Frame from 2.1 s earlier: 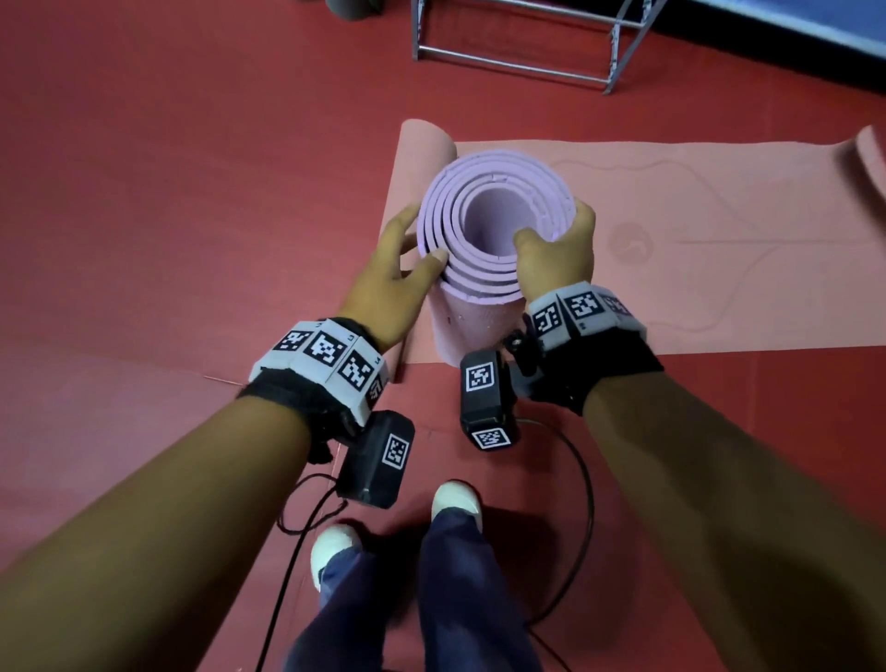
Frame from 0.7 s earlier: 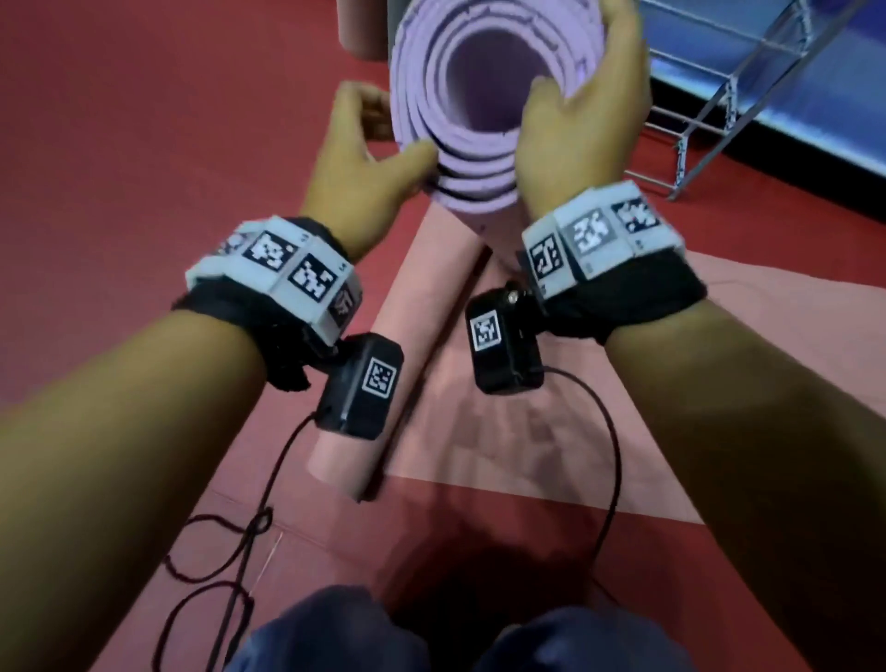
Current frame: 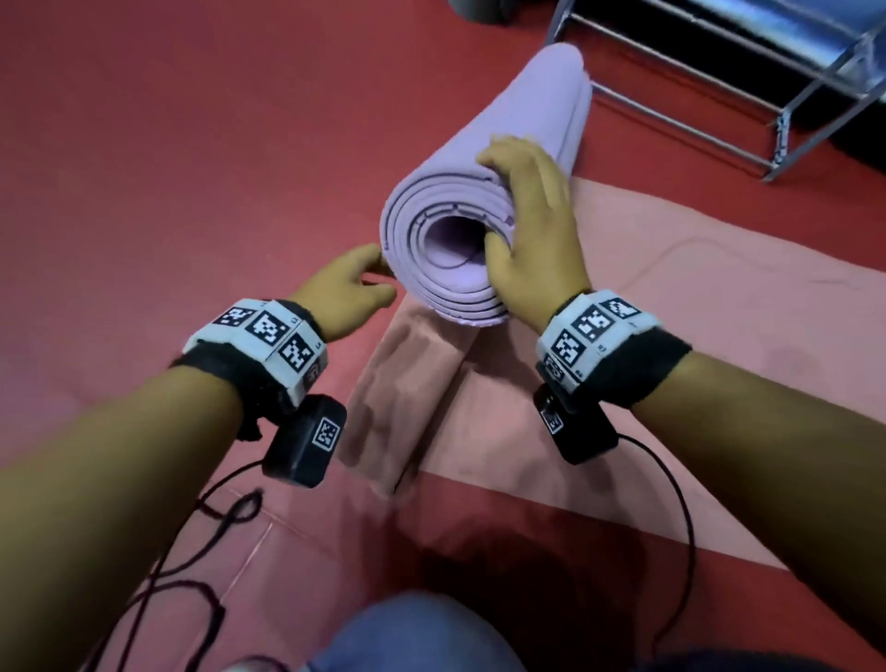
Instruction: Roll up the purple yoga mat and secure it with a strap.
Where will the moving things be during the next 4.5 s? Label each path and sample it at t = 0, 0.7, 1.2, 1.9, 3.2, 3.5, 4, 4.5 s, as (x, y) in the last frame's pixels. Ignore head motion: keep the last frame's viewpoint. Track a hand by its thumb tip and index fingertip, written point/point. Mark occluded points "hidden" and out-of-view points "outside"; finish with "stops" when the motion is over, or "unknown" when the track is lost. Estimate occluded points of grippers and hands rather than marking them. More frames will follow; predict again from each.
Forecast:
purple yoga mat: (487, 173) (411, 231) (403, 231) (412, 220) hidden hidden hidden hidden
black elastic strap: (215, 527) (215, 527) (244, 517) (287, 425) hidden hidden hidden hidden
left hand: (391, 295)/(406, 267) (262, 414)/(263, 400) (252, 473)/(252, 449) (306, 387)/(299, 378) unknown
right hand: (507, 246)/(484, 167) (394, 284)/(336, 234) (386, 288)/(330, 241) (401, 286)/(341, 233) unknown

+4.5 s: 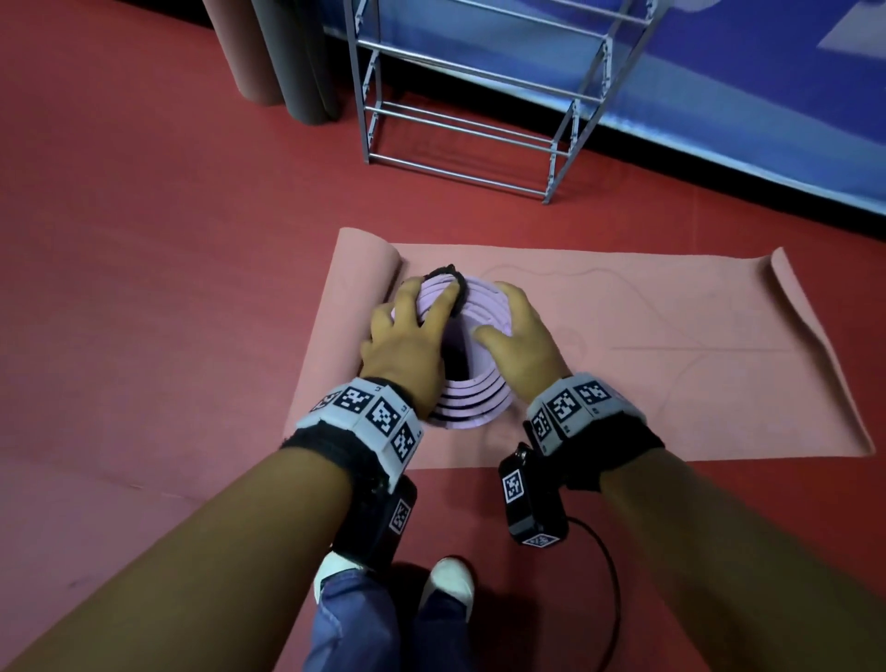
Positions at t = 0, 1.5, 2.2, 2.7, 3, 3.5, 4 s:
purple yoga mat: (464, 353) (476, 339) (471, 334) (470, 336) (473, 337) (468, 340) (457, 336)
black elastic strap: (450, 281) (489, 292) (490, 315) (495, 344) (499, 366) (482, 374) (460, 363)
left hand: (421, 353)/(449, 283) (426, 341)/(429, 273) (422, 328)/(448, 297) (424, 326)/(450, 298) (423, 320)/(443, 284) (417, 325)/(442, 303) (438, 331)/(433, 327)
right hand: (464, 331)/(476, 290) (546, 272)/(530, 251) (531, 300)/(514, 283) (527, 334)/(511, 284) unknown

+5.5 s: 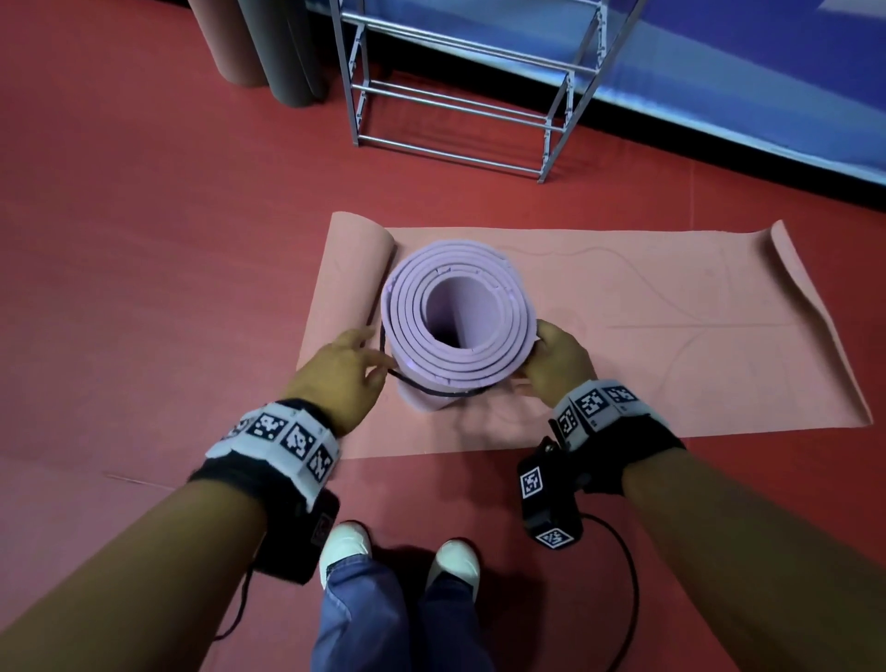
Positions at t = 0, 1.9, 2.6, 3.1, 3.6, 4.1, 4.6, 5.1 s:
purple yoga mat: (454, 326) (454, 326) (454, 326) (454, 326) (454, 326) (454, 328) (461, 317) (445, 267)
left hand: (379, 370)/(399, 361) (379, 329)/(388, 332) (382, 346)/(386, 354) (389, 370)/(392, 355) (389, 380)/(394, 370) (413, 388)/(402, 319) (447, 390)/(412, 274) (413, 334)/(402, 195)

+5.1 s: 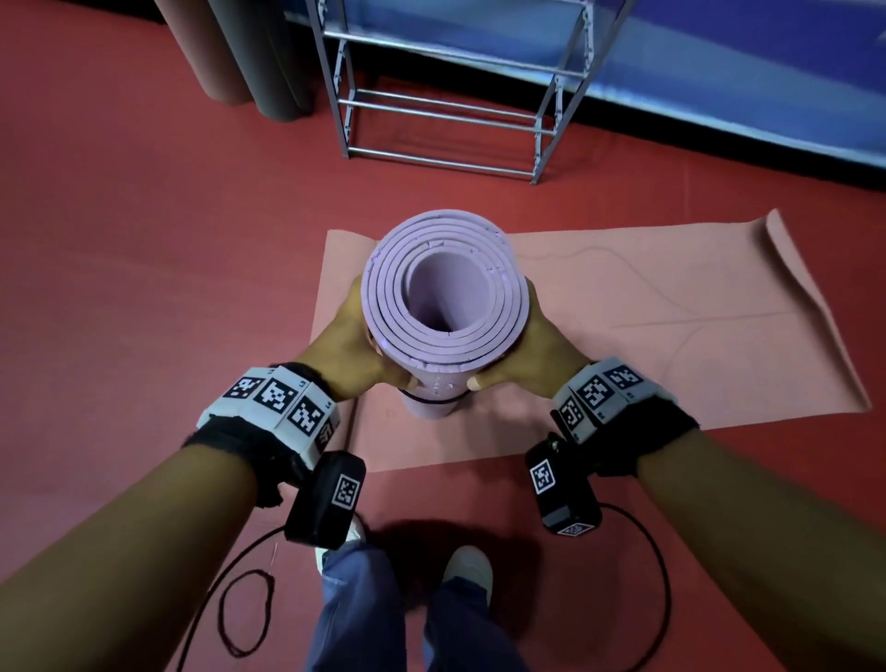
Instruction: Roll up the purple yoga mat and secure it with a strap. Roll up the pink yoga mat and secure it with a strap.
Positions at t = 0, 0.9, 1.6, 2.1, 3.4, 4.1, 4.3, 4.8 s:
purple yoga mat: (443, 312) (383, 117) (277, 59) (193, 21) (213, 74) (217, 83) (208, 74) (208, 74)
left hand: (417, 386)/(398, 250) outside outside outside outside outside outside outside
right hand: (477, 389)/(497, 280) (391, 66)/outside outside outside outside outside outside outside

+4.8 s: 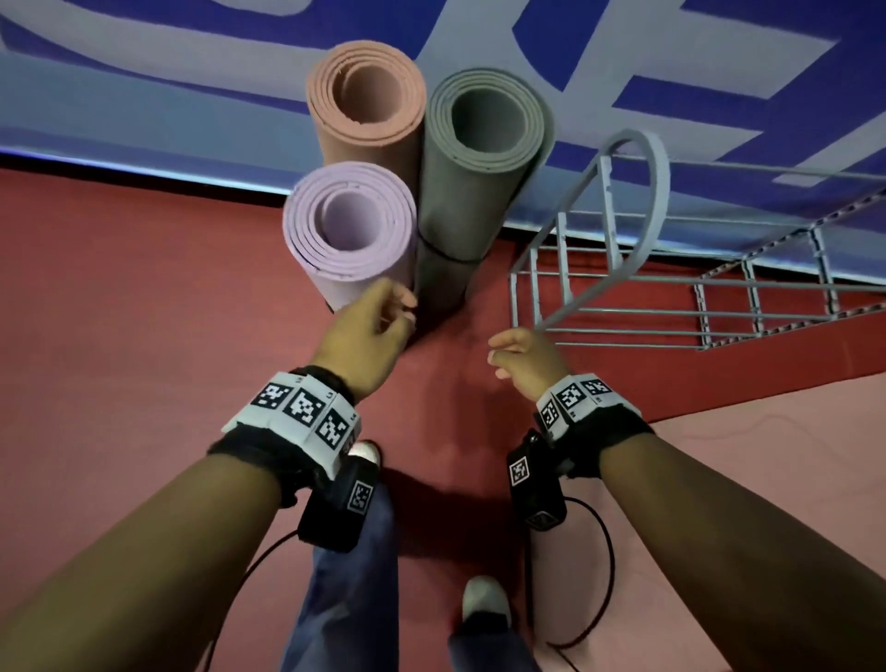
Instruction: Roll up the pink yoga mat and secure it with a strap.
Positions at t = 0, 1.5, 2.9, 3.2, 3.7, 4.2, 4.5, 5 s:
pink yoga mat with line markings: (761, 485) (761, 485) (695, 623) outside outside outside outside outside
left hand: (406, 321)/(414, 310) outside (583, 636)/(564, 598) outside/(659, 666) outside outside outside outside
right hand: (490, 356)/(487, 345) outside (588, 628)/(588, 619) outside outside outside outside outside

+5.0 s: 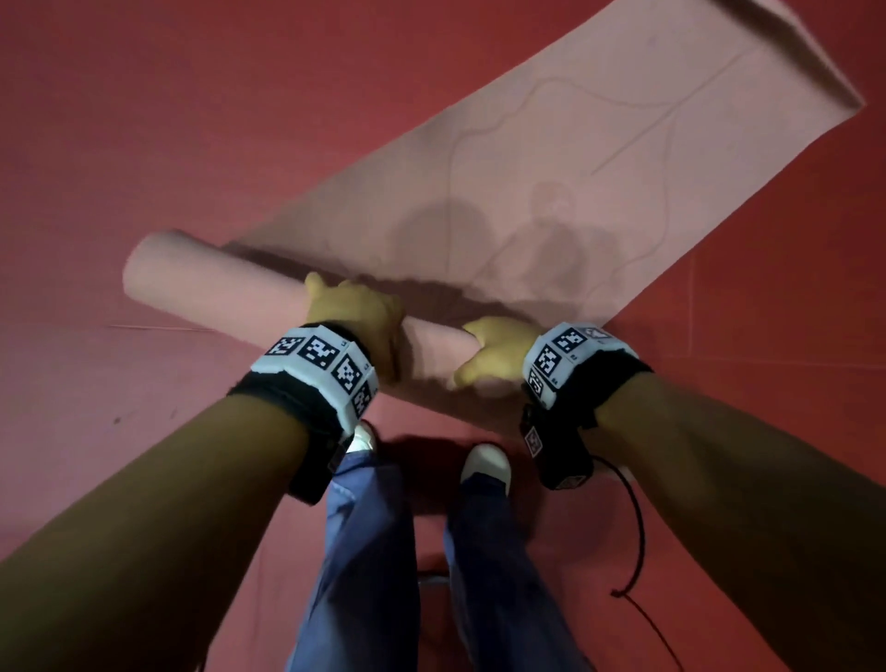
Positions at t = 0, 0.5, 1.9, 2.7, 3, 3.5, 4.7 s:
pink yoga mat with line markings: (512, 236) (550, 307) (569, 439) (567, 500) (570, 492) (573, 478) (595, 533)
left hand: (396, 380)/(390, 334) (433, 391)/(435, 370) (435, 526)/(431, 476) (417, 598)/(420, 522) (434, 612)/(425, 515) (441, 565)/(435, 507) (444, 610)/(457, 568)
right hand: (444, 391)/(462, 369) (488, 389)/(477, 338) (507, 531)/(504, 485) (500, 592)/(501, 551) (494, 592)/(498, 534) (522, 577)/(526, 545) (516, 633)/(518, 595)

